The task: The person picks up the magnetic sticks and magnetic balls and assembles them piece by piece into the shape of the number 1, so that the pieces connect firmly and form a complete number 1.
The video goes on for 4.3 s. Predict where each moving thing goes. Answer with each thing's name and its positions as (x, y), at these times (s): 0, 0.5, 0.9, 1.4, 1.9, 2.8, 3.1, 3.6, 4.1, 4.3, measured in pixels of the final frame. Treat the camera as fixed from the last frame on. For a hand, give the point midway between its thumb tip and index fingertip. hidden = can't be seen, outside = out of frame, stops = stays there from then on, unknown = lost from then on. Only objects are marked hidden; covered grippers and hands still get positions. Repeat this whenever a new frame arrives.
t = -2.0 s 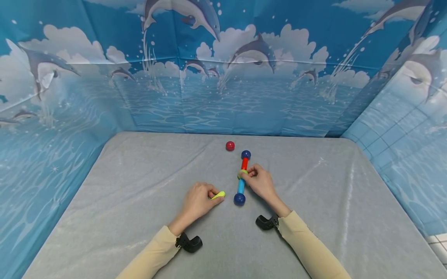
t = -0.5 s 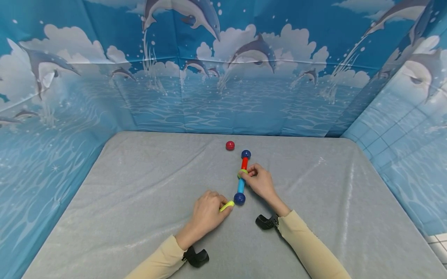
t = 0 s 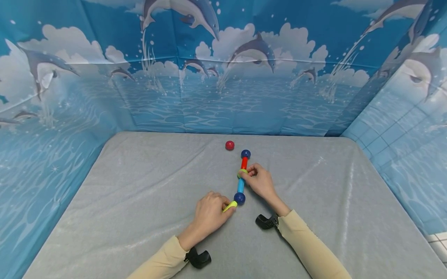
yellow-green magnetic stick: (230, 206) (232, 207) (234, 211) (235, 212) (234, 212) (235, 212) stops

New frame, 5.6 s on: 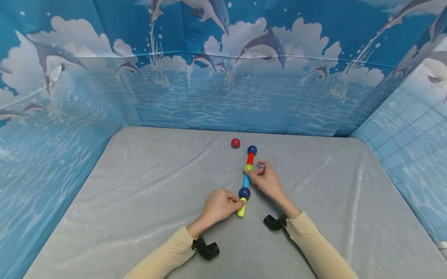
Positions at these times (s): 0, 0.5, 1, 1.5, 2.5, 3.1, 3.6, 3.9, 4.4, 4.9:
yellow-green magnetic stick: (242, 208) (242, 203) (244, 199) (248, 195) stops
multicolored chain of magnetic balls and sticks: (249, 170) (248, 167) (250, 164) (252, 162) stops
left hand: (249, 204) (250, 199) (252, 194) (255, 191) (255, 190) (247, 185) (240, 166) (238, 153) (240, 143) (241, 142)
right hand: (259, 167) (261, 175) (258, 179) stops

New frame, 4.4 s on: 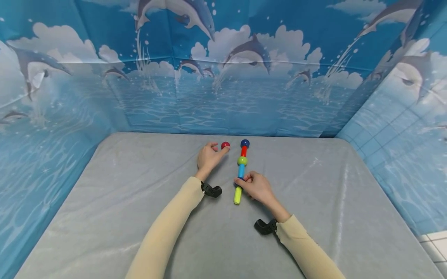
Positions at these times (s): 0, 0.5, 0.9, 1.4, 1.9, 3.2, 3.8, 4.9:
red magnetic ball: (226, 146) (226, 146) (226, 146) (225, 146) (224, 146) (216, 157) (215, 167) (217, 182)
left hand: (230, 146) (230, 144) (231, 144) (232, 145) (231, 147) (225, 158) (224, 167) (226, 183)

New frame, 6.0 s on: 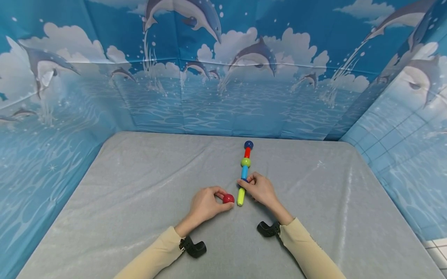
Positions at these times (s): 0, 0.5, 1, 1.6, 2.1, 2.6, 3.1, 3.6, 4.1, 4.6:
red magnetic ball: (228, 199) (231, 202) (232, 204) (233, 205) (233, 207) (234, 207) (235, 207) stops
left hand: (237, 200) (240, 204) (241, 205) (241, 207) (242, 208) (243, 208) (244, 209) stops

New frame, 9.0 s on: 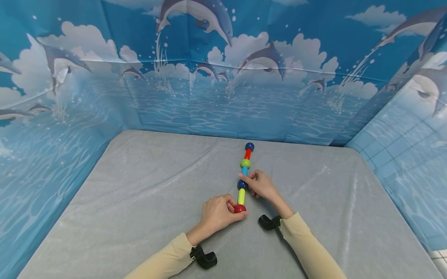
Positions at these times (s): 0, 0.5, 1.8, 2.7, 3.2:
multicolored chain of magnetic balls and sticks: (245, 165) (246, 165) (239, 164) stops
right hand: (251, 178) (253, 166) (247, 164) stops

